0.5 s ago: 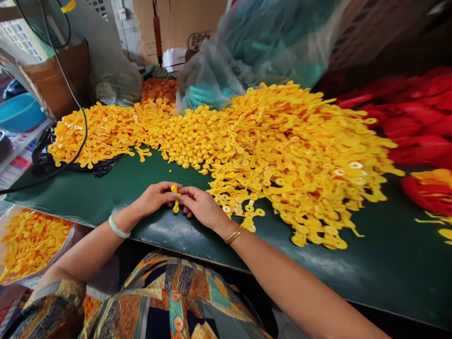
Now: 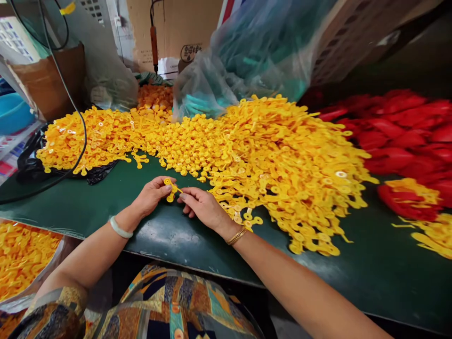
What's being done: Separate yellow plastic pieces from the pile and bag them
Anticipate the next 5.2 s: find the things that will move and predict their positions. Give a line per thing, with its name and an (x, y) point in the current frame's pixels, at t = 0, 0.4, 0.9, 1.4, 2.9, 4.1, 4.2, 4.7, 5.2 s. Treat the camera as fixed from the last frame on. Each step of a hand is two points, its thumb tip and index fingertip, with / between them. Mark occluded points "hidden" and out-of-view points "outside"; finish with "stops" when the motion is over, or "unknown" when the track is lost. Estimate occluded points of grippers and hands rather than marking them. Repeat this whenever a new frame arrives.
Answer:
yellow plastic link: (172, 189) (173, 189) (172, 204) (165, 187) (165, 190) (165, 206) (164, 205) (164, 207) (172, 204)
yellow plastic link: hidden hidden hidden hidden hidden (204, 207) (209, 194) (194, 204) (190, 195)
left hand: (173, 187)/(174, 180) (170, 192)/(170, 187) (178, 204)/(173, 201) (169, 186)/(171, 178) (170, 191)/(175, 182) (173, 194)/(177, 193) (172, 194)/(176, 194) (174, 195)/(179, 194) (184, 208)/(182, 207)
right hand: (180, 196)/(177, 194) (176, 192)/(175, 193) (182, 198)/(178, 203) (168, 166)/(172, 168) (173, 183)/(169, 179) (205, 207)/(203, 207) (207, 196)/(206, 193) (192, 197)/(190, 195) (192, 191)/(195, 182)

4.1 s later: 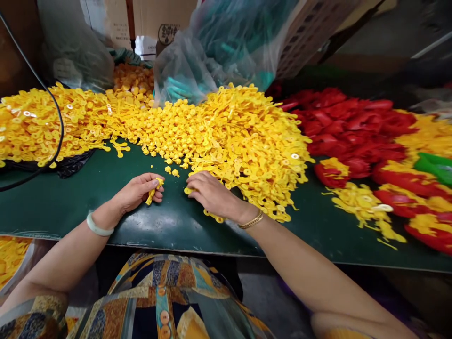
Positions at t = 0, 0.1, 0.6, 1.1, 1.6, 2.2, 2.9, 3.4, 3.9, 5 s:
yellow plastic link: (153, 193) (152, 193) (152, 195) (160, 191) (155, 186) (155, 189) (156, 188) (162, 191) (163, 191) (163, 195)
yellow plastic link: (189, 190) (195, 178) (181, 188) (177, 180) (176, 183) (172, 202) (173, 189) (171, 190) (173, 190) (173, 194)
left hand: (160, 181)/(163, 179) (160, 180)/(163, 180) (162, 181)/(166, 180) (171, 194)/(169, 192) (168, 187)/(163, 184) (167, 192)/(166, 189) (159, 179)/(162, 170) (162, 182)/(163, 175) (165, 183)/(164, 177) (165, 184)/(167, 178)
right hand: (190, 191)/(188, 191) (193, 180)/(191, 177) (180, 182)/(177, 180) (180, 176)/(181, 167) (180, 187)/(184, 180) (167, 199)/(168, 195) (173, 185)/(170, 176) (170, 187)/(166, 178) stops

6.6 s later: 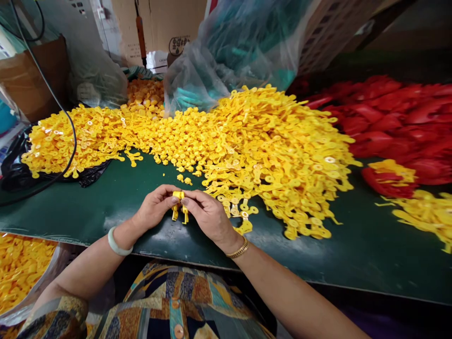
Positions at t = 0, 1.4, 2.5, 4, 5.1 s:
yellow plastic link: hidden hidden (176, 187) (178, 196) (178, 196)
left hand: (178, 198)/(179, 192) (107, 225)/(111, 221) (171, 186)/(172, 172) (180, 187)/(182, 180) (182, 188)/(186, 185)
right hand: (184, 198)/(179, 194) (186, 182)/(190, 183) (183, 190)/(178, 186) (189, 186)/(180, 177) (186, 189)/(186, 187)

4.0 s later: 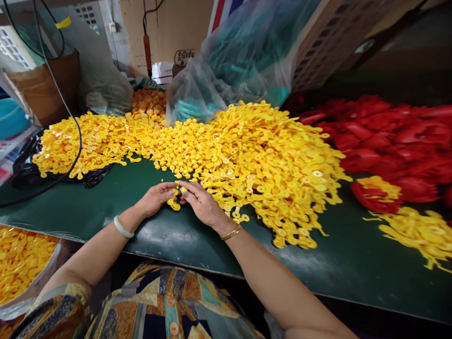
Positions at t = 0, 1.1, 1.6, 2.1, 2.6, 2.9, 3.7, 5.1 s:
yellow plastic link: (174, 200) (174, 200) (177, 200) (163, 202) (165, 207) (164, 207) (149, 193) (158, 199)
yellow plastic link: hidden hidden hidden hidden (200, 204) (186, 195) (167, 197) (169, 203)
left hand: (176, 192)/(179, 185) (178, 193)/(183, 190) (179, 195)/(185, 189) (164, 193)/(166, 189) (170, 200)/(171, 195) (169, 200)/(170, 194) (150, 182)/(150, 181) (164, 193)/(162, 187)
right hand: (185, 191)/(176, 183) (182, 194)/(182, 192) (180, 191)/(181, 195) (210, 189)/(207, 191) (203, 203)/(204, 207) (191, 208)/(185, 211) (170, 200)/(176, 198) (170, 197)/(168, 196)

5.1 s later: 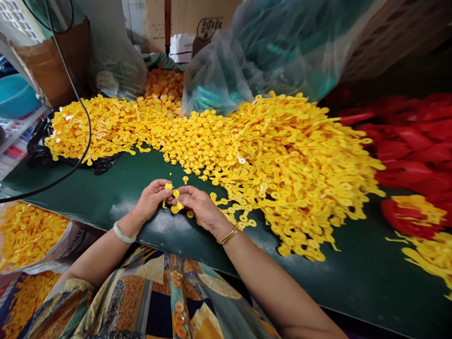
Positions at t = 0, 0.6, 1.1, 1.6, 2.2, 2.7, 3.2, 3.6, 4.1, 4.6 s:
yellow plastic link: (166, 195) (169, 198) (171, 200) (172, 200) (172, 202) (171, 202) (170, 204) (82, 278) hidden hidden
yellow plastic link: (177, 202) (178, 196) (178, 196) (177, 198) (176, 198) (176, 200) (175, 204) (85, 282) hidden hidden
yellow plastic link: (143, 148) (143, 148) (143, 148) (143, 148) (143, 148) (143, 148) (143, 148) (143, 148) (143, 148) (157, 166)
left hand: (172, 191)/(171, 184) (170, 188)/(172, 184) (171, 190)/(173, 186) (172, 191)/(173, 187) (173, 193)/(173, 190) (173, 195)/(174, 191) (173, 196)/(175, 192) (109, 253)/(111, 254) (137, 159)/(141, 157) (156, 171)/(156, 170)
right hand: (178, 196)/(176, 193) (178, 193)/(175, 186) (178, 193)/(175, 186) (177, 193)/(175, 188) (177, 198)/(173, 184) (177, 193)/(173, 190) (175, 193)/(171, 192) (190, 184)/(183, 184) (179, 186)/(180, 188) (181, 186)/(178, 184)

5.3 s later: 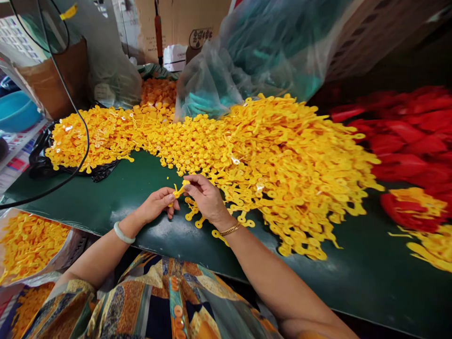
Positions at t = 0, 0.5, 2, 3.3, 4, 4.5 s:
yellow plastic link: (178, 193) (168, 187) (169, 200) (172, 209) (177, 205) (175, 202)
small yellow plastic connector: (186, 184) (179, 193) (173, 192) (175, 199) (180, 194) (178, 193)
left hand: (175, 195)/(177, 197) (164, 187)/(166, 185) (170, 194)/(176, 188) (175, 203)/(177, 196) (182, 197)/(182, 192) (181, 195)/(179, 190)
right hand: (186, 184)/(183, 179) (181, 195)/(175, 188) (177, 194)/(171, 189) (212, 194)/(216, 202) (197, 192)/(198, 196) (193, 198)/(197, 202)

